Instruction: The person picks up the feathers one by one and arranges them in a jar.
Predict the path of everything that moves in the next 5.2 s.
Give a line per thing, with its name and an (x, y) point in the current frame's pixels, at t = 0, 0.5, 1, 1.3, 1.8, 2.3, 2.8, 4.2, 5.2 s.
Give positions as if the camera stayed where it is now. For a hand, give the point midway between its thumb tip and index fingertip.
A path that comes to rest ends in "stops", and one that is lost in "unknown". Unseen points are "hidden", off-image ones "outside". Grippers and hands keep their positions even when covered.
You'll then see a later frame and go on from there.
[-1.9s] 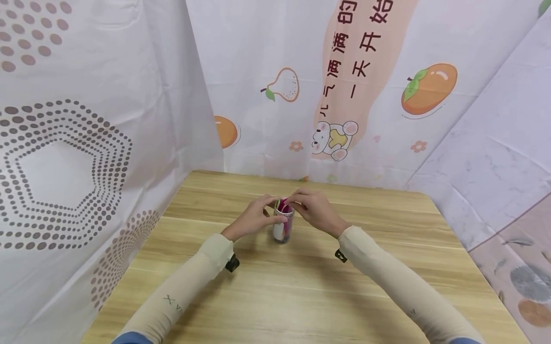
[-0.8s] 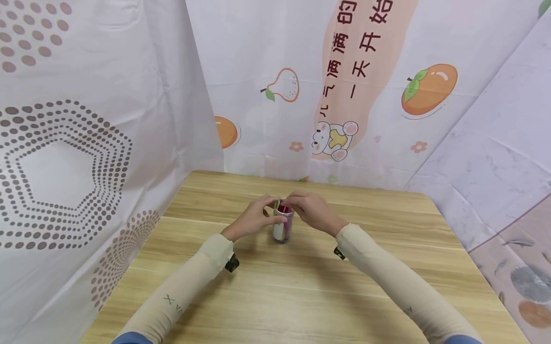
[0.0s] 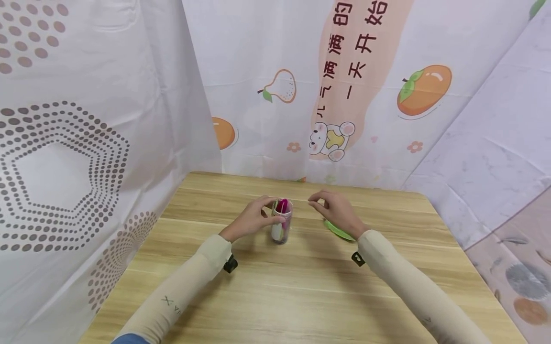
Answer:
green feather: (338, 230) (338, 230) (338, 230) (338, 229) (339, 230) (338, 231) (341, 228) (342, 220) (340, 208)
right hand: (307, 205) (328, 218) (344, 227) (350, 232) (351, 239) (353, 239) (356, 231) (358, 221) (356, 210)

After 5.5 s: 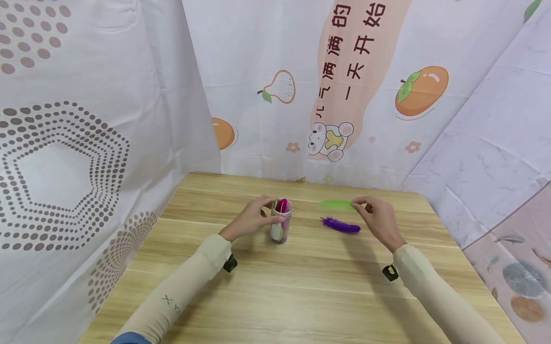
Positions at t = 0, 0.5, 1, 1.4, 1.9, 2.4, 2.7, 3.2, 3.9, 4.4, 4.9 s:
green feather: (335, 204) (331, 198) (324, 195) (319, 194) (310, 195) (301, 199) (295, 200) (286, 206) (279, 208) stops
right hand: (353, 206) (349, 201) (341, 196) (336, 193) (325, 193) (316, 193) (309, 195) (296, 199) (282, 206) (285, 205) (307, 207)

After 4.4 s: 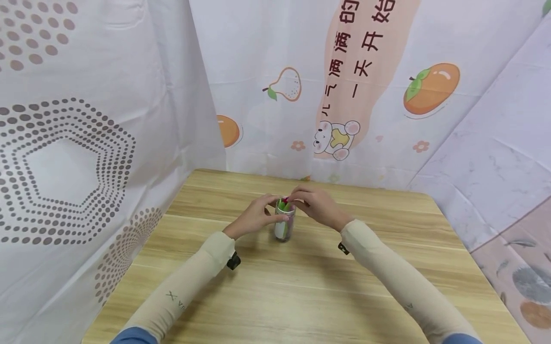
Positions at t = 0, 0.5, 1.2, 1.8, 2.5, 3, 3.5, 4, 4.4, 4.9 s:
right hand: (289, 204) (312, 206) (340, 216) (356, 221) (357, 230) (357, 232) (355, 228) (352, 231) (350, 217) (346, 227)

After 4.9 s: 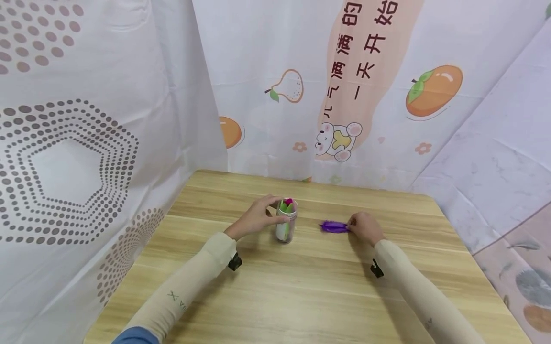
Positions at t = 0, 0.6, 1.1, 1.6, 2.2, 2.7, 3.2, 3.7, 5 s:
purple feather: (335, 226) (340, 223) (342, 217) (341, 210) (339, 207) (335, 203) (332, 200) (328, 195) (307, 197)
right hand: (348, 229) (354, 226) (357, 219) (359, 213) (357, 208) (353, 205) (351, 201) (347, 196) (323, 195)

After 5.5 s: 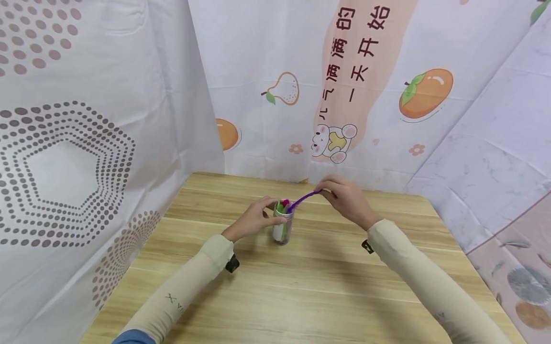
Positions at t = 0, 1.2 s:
purple feather: (301, 199) (287, 210)
right hand: (316, 194) (287, 207)

